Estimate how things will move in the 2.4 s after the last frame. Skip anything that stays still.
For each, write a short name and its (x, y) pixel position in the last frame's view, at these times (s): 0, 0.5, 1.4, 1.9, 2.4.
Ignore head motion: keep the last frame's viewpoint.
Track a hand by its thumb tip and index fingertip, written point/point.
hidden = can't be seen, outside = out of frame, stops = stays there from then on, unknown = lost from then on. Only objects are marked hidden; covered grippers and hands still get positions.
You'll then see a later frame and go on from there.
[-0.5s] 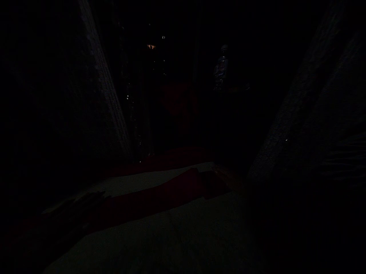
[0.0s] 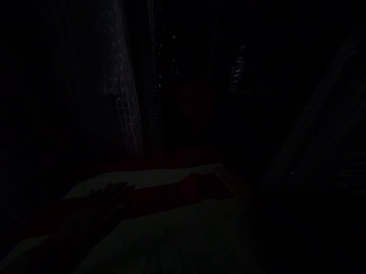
red fringed cloth strip: (146, 200) (153, 197) (146, 202) (153, 200) (151, 201)
left hand: (116, 208)/(126, 190) (152, 193)/(159, 177) (194, 196)/(191, 181) (99, 211)/(112, 193) unknown

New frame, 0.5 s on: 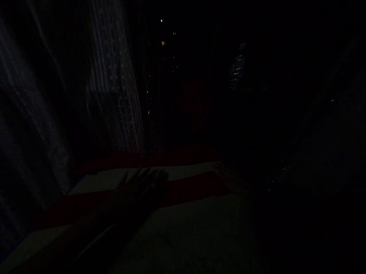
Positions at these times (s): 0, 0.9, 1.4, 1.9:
red fringed cloth strip: (154, 194) (148, 199) (155, 197) (152, 199)
left hand: (154, 190)/(160, 175) (195, 193)/(192, 178) (102, 208)/(114, 191) unknown

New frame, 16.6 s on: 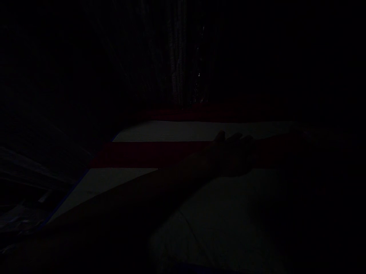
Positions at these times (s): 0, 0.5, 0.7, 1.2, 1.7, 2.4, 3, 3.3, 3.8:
red fringed cloth strip: (192, 154) (192, 153) (191, 153) (205, 154) (204, 153) (198, 153) (209, 152) (212, 153) (212, 153)
left hand: (256, 160)/(256, 142) (271, 165)/(266, 142) (267, 168)/(260, 144) (206, 145)/(209, 130) (206, 154)/(206, 137) (196, 141)/(198, 140) (213, 158)/(211, 138) (215, 156)/(211, 136) (216, 158)/(210, 138)

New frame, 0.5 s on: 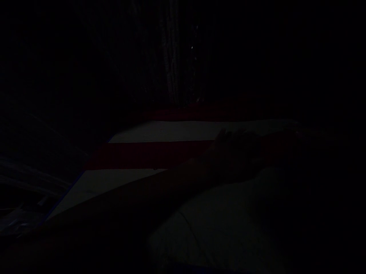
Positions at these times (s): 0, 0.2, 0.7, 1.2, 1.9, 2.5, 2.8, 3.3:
red fringed cloth strip: (189, 153) (188, 153) (201, 154) (201, 153) (195, 152) (205, 152) (209, 152) (209, 152)
left hand: (266, 164)/(261, 142) (263, 167)/(256, 143) (202, 145)/(205, 130) (202, 154)/(203, 137) (193, 141)/(195, 140) (209, 158)/(208, 138) stops

